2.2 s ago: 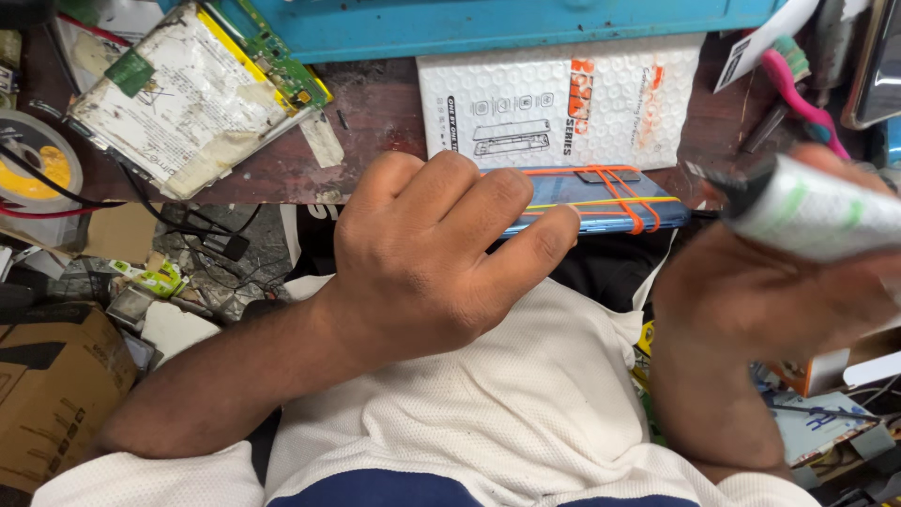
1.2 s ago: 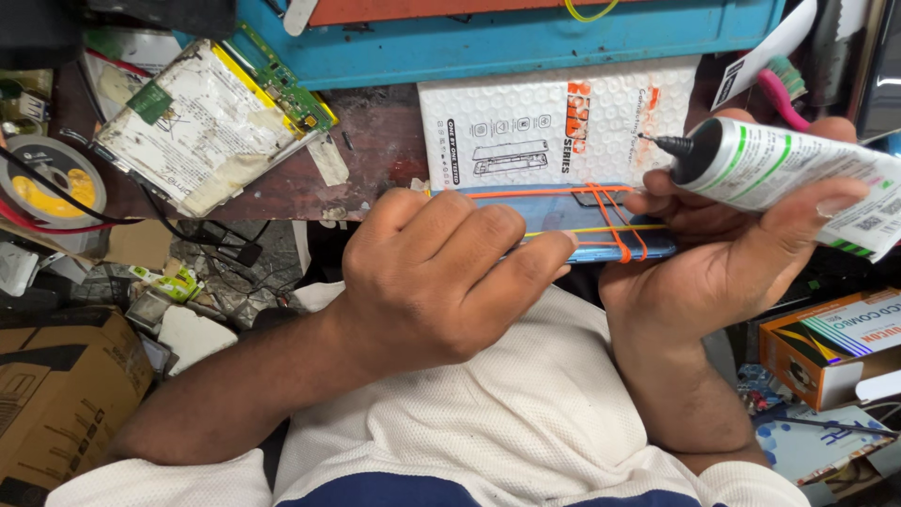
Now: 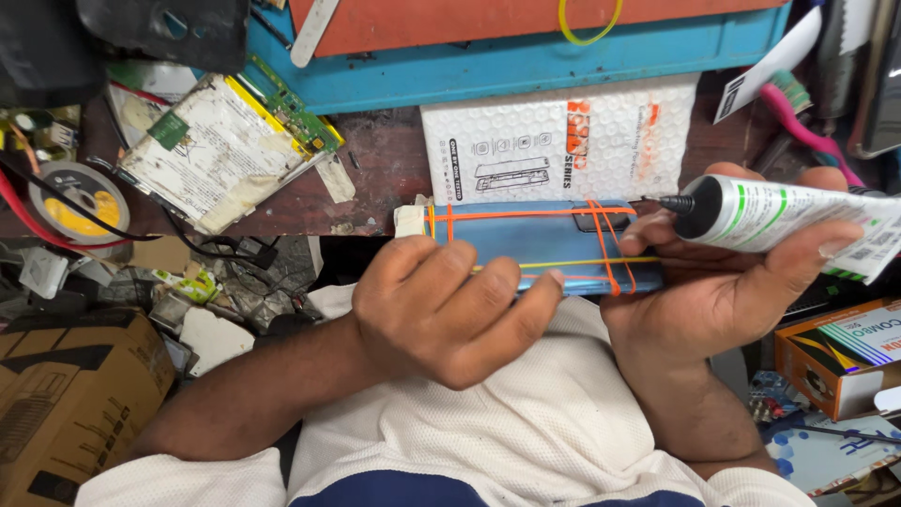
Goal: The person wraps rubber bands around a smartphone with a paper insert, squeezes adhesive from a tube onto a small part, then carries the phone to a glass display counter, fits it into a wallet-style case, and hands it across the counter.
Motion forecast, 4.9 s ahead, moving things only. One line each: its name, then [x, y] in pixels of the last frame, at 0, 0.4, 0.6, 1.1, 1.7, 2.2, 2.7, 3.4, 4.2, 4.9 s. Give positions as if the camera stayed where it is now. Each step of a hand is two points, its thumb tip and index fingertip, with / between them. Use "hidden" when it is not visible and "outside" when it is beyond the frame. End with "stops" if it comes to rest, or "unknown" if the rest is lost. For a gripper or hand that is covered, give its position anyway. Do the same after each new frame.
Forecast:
blue smartphone wrapped in rubber bands: [543, 246] [551, 150] [541, 146] [541, 153] [535, 149] stops
white and green adhesive tube: [795, 221] outside [900, 229] [865, 211] [847, 218] outside [887, 296] outside outside outside
small white parts packet: hidden outside outside outside outside [697, 108] [716, 319] [718, 154] outside outside
left hand: [537, 289]/[543, 272] [568, 138]/[544, 94] [560, 143]/[541, 87] [571, 134]/[543, 90] outside [696, 167]/[682, 159] [656, 311]/[641, 297] [559, 206]/[563, 199] [636, 28]/outside [595, 200]/[584, 197]
right hand: [840, 250]/[785, 180] outside outside outside/[872, 153] [900, 239]/[849, 164] [885, 263]/outside [851, 334]/outside outside outside [836, 231]/outside

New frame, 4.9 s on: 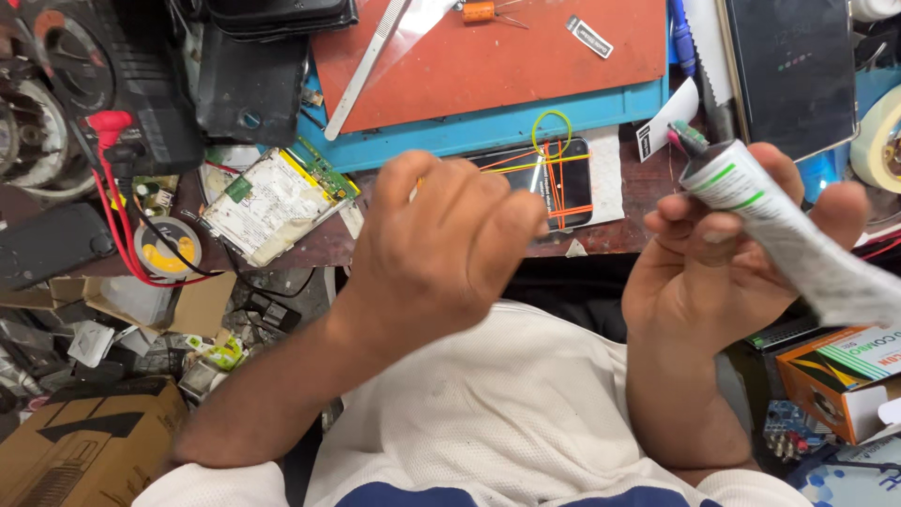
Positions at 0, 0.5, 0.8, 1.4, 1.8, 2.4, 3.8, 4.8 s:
white and green adhesive tube: [788, 232] [654, 260] [664, 275] [668, 299] [712, 316] [695, 464] [700, 435] [704, 431]
tiny blue side button: hidden hidden hidden [595, 296] [578, 312] [584, 340] [598, 350] [600, 347]
left hand: [531, 208]/[520, 205] [543, 233]/[546, 237] [584, 278]/[562, 255] [590, 300]/[574, 287] [551, 299]/[556, 306] [549, 343]/[561, 336] [539, 353]/[568, 345] [552, 350]/[581, 343]
right hand: [732, 229]/[801, 193] [606, 267]/[649, 259] [604, 274]/[659, 278] [611, 300]/[675, 303] [706, 339]/[731, 322] [740, 483]/[757, 415] outside/[796, 437] [755, 506]/[795, 434]

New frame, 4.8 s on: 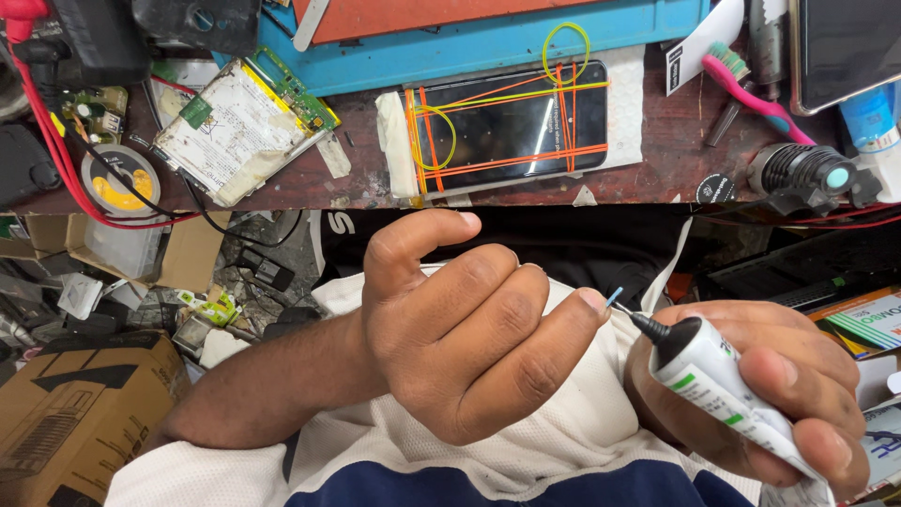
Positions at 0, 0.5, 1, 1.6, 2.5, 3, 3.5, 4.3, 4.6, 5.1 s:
blue smartphone wrapped in rubber bands: [507, 128] [507, 128] [507, 128] [507, 128] [507, 128] [507, 128] [507, 128] [507, 127] [515, 130] [539, 144]
white and green adhesive tube: [732, 397] [731, 397] [732, 401] [848, 396] outside outside stops
tiny blue side button: [614, 297] [613, 296] [614, 296] [601, 282] [494, 232] [504, 198] [561, 250] [573, 185] [576, 167] [627, 214]
left hand: [556, 301]/[592, 292] [546, 301]/[582, 291] [542, 301]/[577, 292] [532, 284]/[563, 277] [478, 244]/[475, 231] [491, 213]/[499, 203] [534, 265]/[530, 248] [476, 183]/[383, 81] [473, 194]/[409, 82] [464, 177]/[392, 98]
right hand: [775, 480]/[828, 402] [773, 476]/[825, 398] [777, 484]/[832, 407] [843, 446]/[864, 365] outside [671, 58]/[676, 40] [574, 263]/[590, 244] [671, 160]/[681, 164] [594, 154]/[604, 143] [632, 207]/[641, 207]

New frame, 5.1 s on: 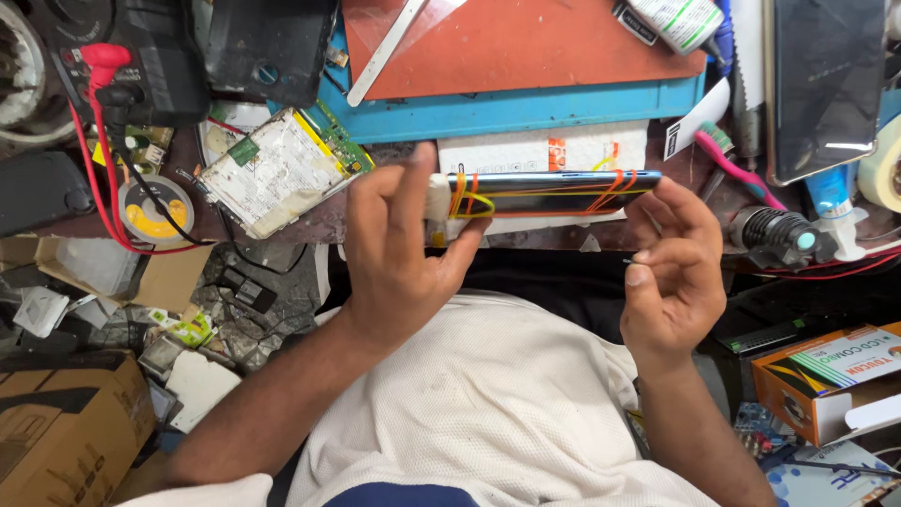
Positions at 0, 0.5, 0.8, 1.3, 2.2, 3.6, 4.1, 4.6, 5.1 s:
blue smartphone wrapped in rubber bands: [549, 193] [549, 229] [550, 231] [577, 234] [596, 230] [555, 224] [516, 205] [523, 204] [527, 205]
tiny blue side button: [628, 261] [631, 284] [667, 291] [644, 242] [650, 228] hidden hidden hidden hidden
left hand: [482, 220]/[434, 153] [510, 253]/[465, 226] [501, 245]/[493, 240] [579, 289]/[576, 257] [630, 286]/[643, 255] [530, 244]/[510, 234] [516, 239]/[507, 221] [516, 238]/[534, 218] [533, 231]/[551, 215]
right hand: [633, 255]/[640, 255] [637, 276]/[649, 274] [669, 279]/[694, 279] [653, 241]/[674, 231] [654, 234]/[674, 222] [618, 240]/[636, 208] [580, 223]/[601, 202] stops

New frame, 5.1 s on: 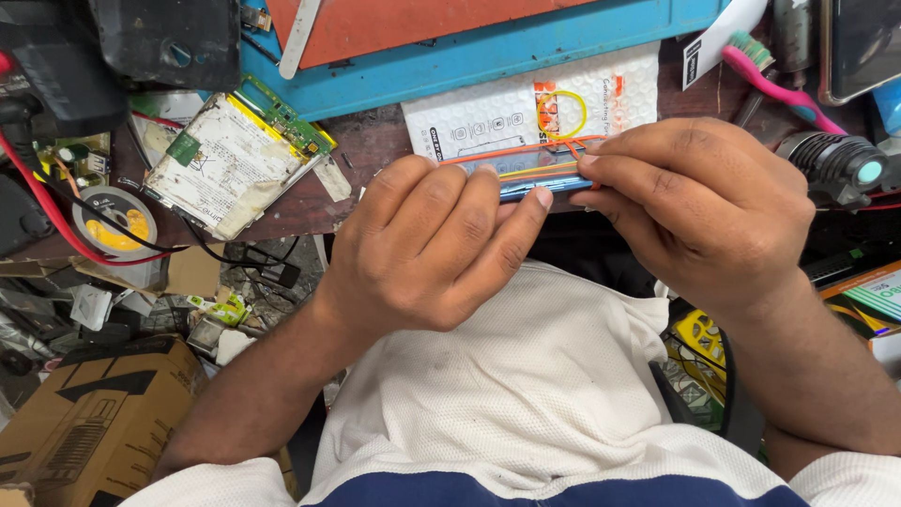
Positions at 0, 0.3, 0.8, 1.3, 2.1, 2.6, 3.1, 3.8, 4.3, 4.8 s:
blue smartphone wrapped in rubber bands: [510, 172] [507, 169] [517, 170] [523, 186] [523, 178] [523, 178] [523, 178] [550, 351] [536, 348] [552, 344]
yellow rubber band: [560, 115] [560, 115] [560, 115] [559, 103] [559, 195] [598, 262] [736, 215] [691, 288] [548, 339] [574, 333]
left hand: [519, 203]/[537, 183] [511, 212]/[529, 180] [521, 211]/[509, 179] [509, 220]/[499, 187] [541, 266]/[523, 196] [499, 200]/[494, 206] [516, 257]/[526, 177] [546, 398]/[584, 305] [540, 369]/[555, 305] [571, 364]/[541, 334]
right hand: [572, 187]/[598, 164] [571, 187]/[597, 164] [577, 193]/[604, 168] [577, 115]/[596, 91] [583, 205]/[601, 191] [656, 294]/[672, 304] [700, 230]/[705, 191] [624, 419]/[678, 279] [543, 375]/[553, 295] [576, 390]/[625, 312]

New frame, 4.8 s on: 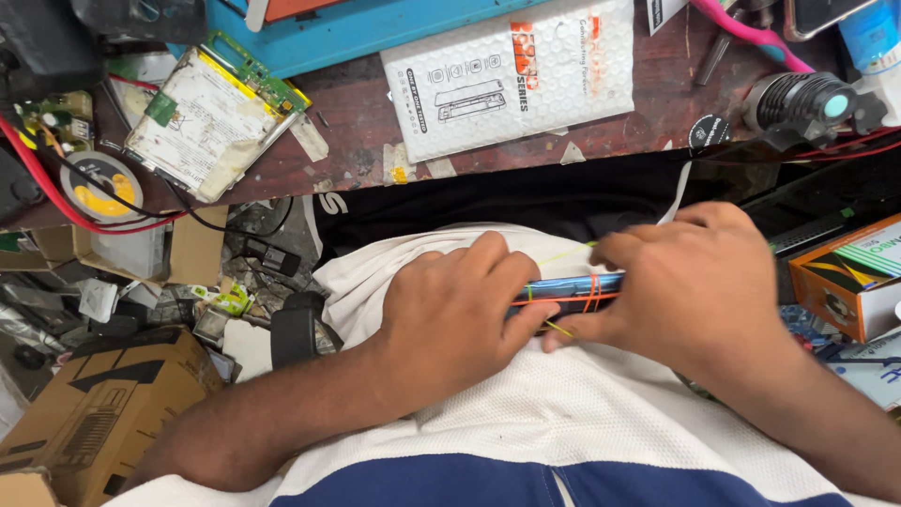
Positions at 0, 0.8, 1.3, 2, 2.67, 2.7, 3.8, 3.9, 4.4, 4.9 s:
blue smartphone wrapped in rubber bands: [532, 296] [483, 160] [444, 144] [520, 182] [592, 340] [593, 351] [568, 305] [552, 254] [584, 298] [604, 288]
yellow rubber band: [556, 289] [536, 316] [528, 290] [588, 269] [641, 303] [638, 302] [586, 352] [572, 337] [592, 290] [678, 268]
left hand: [551, 315]/[521, 288] [436, 138]/[452, 147] [390, 118]/[409, 124] [457, 181]/[465, 174] [550, 335]/[517, 282] [550, 339]/[523, 303] [521, 310]/[521, 295] [513, 275]/[499, 246] [583, 232]/[557, 305] [583, 288]/[641, 257]
right hand: [561, 345]/[608, 269] [594, 466]/[604, 427] [680, 500]/[665, 450] [828, 300]/[705, 272] [800, 269]/[599, 290] [781, 291]/[597, 297] [714, 484]/[657, 413] [713, 473]/[666, 413] [710, 314]/[623, 273] [660, 336]/[674, 302]

